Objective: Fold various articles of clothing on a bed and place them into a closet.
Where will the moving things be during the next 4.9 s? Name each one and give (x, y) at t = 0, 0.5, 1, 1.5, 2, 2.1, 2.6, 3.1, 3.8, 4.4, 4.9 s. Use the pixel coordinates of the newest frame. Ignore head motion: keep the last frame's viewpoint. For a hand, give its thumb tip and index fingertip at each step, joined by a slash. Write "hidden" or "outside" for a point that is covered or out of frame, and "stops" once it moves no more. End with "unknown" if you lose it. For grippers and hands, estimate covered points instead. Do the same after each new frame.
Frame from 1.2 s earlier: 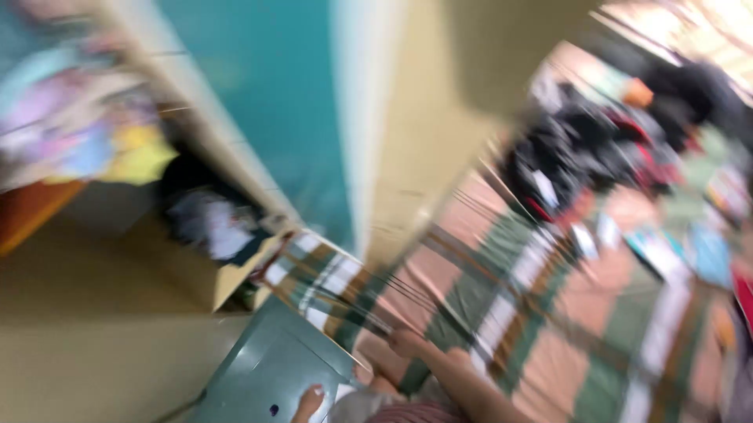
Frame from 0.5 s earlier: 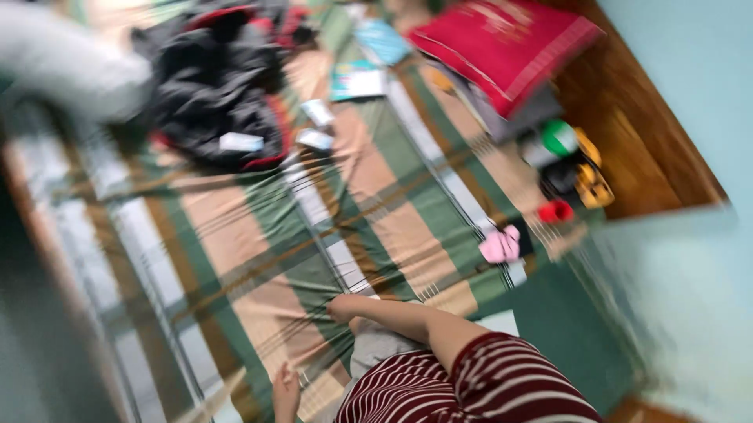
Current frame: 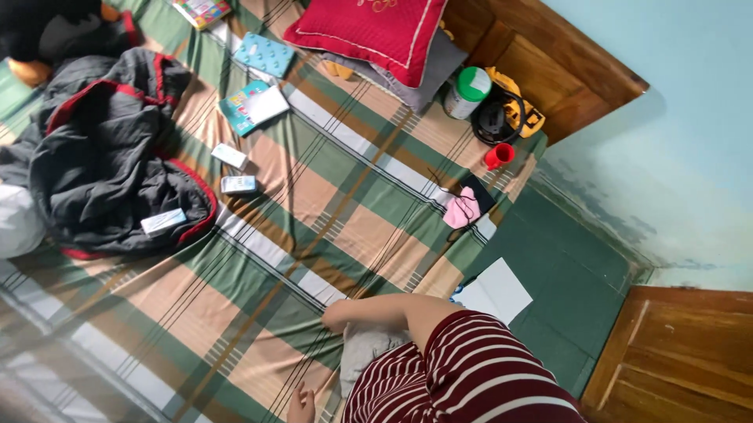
pink knit hat: (461, 208) (461, 208) (461, 208) (461, 208) (461, 208) (461, 208) (478, 146) (475, 133) (455, 287) outside outside
thin black cable: (456, 214) (456, 214) (456, 214) (456, 214) (456, 214) (456, 214) (460, 186) (443, 214) stops
left hand: (312, 381)/(302, 375) (329, 368)/(322, 353) (381, 372)/(375, 352) (394, 310)/(390, 295) (467, 255)/(463, 245) (473, 250)/(469, 241) (474, 244)/(466, 233) (460, 239)/(452, 222) (434, 299)/(423, 291) outside outside
right hand: (339, 327)/(339, 325) (353, 339)/(350, 337) (420, 341)/(417, 338) (444, 306)/(437, 302) (471, 183)/(473, 185) (476, 168)/(478, 166) (468, 157)/(471, 156) (472, 169)/(469, 163) (465, 297)/(452, 273) outside/(449, 419) outside

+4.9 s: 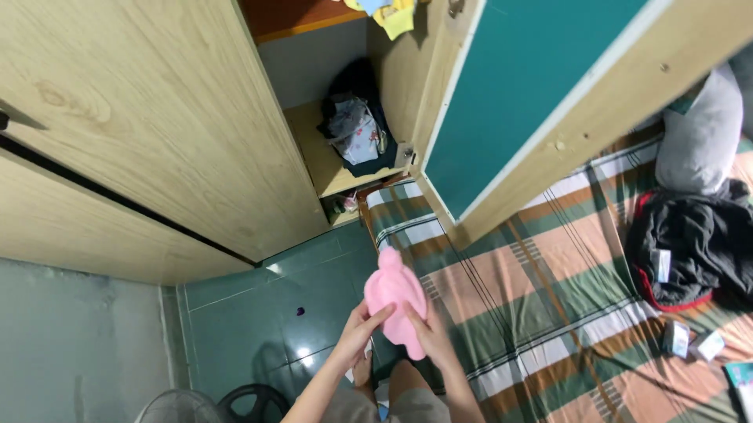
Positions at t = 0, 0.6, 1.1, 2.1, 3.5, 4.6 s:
pink knit hat: (397, 302) (395, 239) (349, 185) outside hidden hidden
left hand: (390, 308)/(391, 293) (391, 243)/(391, 240) (342, 184)/(349, 187) outside (342, 6)/outside (412, 252)/(423, 249)
right hand: (408, 305)/(412, 285) (406, 234)/(399, 230) (363, 187)/(365, 179) outside unknown

